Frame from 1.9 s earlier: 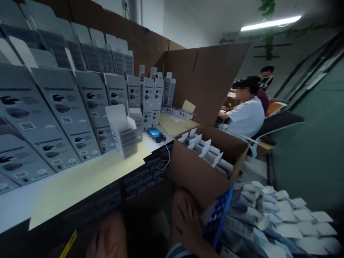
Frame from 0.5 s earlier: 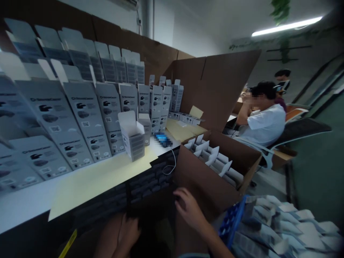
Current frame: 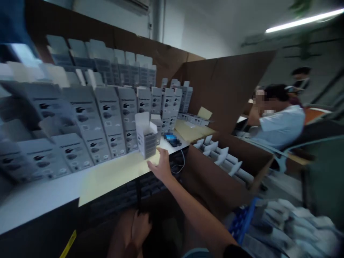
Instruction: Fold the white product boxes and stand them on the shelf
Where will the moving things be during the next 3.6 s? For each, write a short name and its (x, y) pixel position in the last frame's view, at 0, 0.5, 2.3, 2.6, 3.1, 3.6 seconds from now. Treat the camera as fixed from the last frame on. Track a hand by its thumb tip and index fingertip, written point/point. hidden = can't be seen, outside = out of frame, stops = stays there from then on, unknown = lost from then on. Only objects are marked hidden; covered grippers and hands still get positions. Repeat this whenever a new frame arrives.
pale yellow sticker sheet: (144, 161) (140, 158) (180, 220) (180, 234) (176, 241) outside
left hand: (149, 221)/(153, 217) (148, 210)/(151, 208) unknown
right hand: (149, 163)/(156, 149) (142, 155)/(156, 141) (202, 217)/(198, 216) (197, 231)/(192, 232) (194, 238)/(190, 241) (198, 252)/outside

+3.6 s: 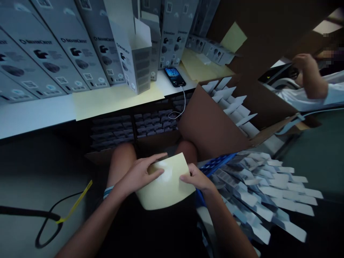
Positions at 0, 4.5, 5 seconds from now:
pale yellow sticker sheet: (164, 182) (51, 111) (51, 111)

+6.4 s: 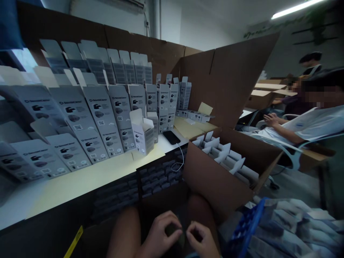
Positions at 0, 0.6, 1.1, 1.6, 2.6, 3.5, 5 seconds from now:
white product box: (144, 137) (144, 134) (171, 175) (178, 228) (163, 197) (140, 140) (142, 138)
white product box: (153, 126) (153, 126) (153, 126) (153, 126) (153, 126) (153, 126) (173, 114)
left hand: (181, 230)/(181, 231) (150, 148)/(131, 136) (164, 188)/(158, 169) outside/(174, 219) (163, 220)/(159, 198) (145, 148)/(125, 135) (169, 111)/(169, 112)

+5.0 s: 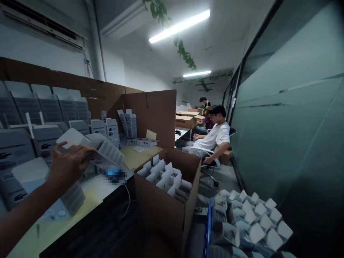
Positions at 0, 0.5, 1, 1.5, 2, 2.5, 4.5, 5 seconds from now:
white product box: (59, 197) (59, 197) (59, 197) (59, 197) (59, 197) (59, 197) (59, 197) (68, 193)
white product box: (103, 152) outside outside outside outside outside hidden outside
left hand: (91, 153)/(95, 153) outside outside outside outside outside outside (74, 205)/(46, 197)

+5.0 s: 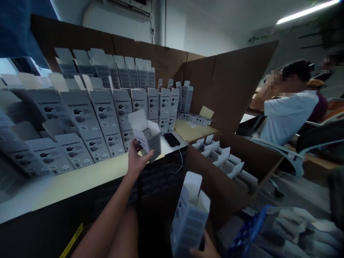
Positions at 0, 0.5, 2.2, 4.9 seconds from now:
white product box: (148, 140) (196, 221) (260, 139) hidden
white product box: (189, 219) (272, 203) (339, 113) hidden
left hand: (153, 149)/(138, 137) (191, 252)/(186, 207) outside/(201, 238) (158, 228)/(161, 226)
right hand: (188, 248)/(189, 221) (233, 242)/(228, 234) (274, 137)/(296, 130) (167, 211)/(162, 208)

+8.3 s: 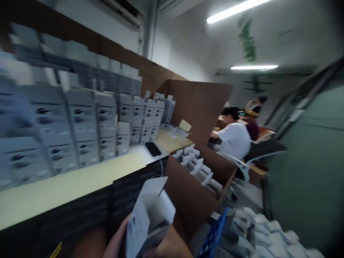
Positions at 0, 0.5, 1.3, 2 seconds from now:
pale yellow sticker sheet: (48, 194) (29, 202) (75, 251) outside
white product box: (149, 221) (137, 150) (126, 148) (126, 148)
left hand: (141, 255)/(134, 212) (69, 207)/(72, 193) outside outside
right hand: outside/(141, 210) (130, 167)/(137, 155) (125, 216)/(123, 216) outside

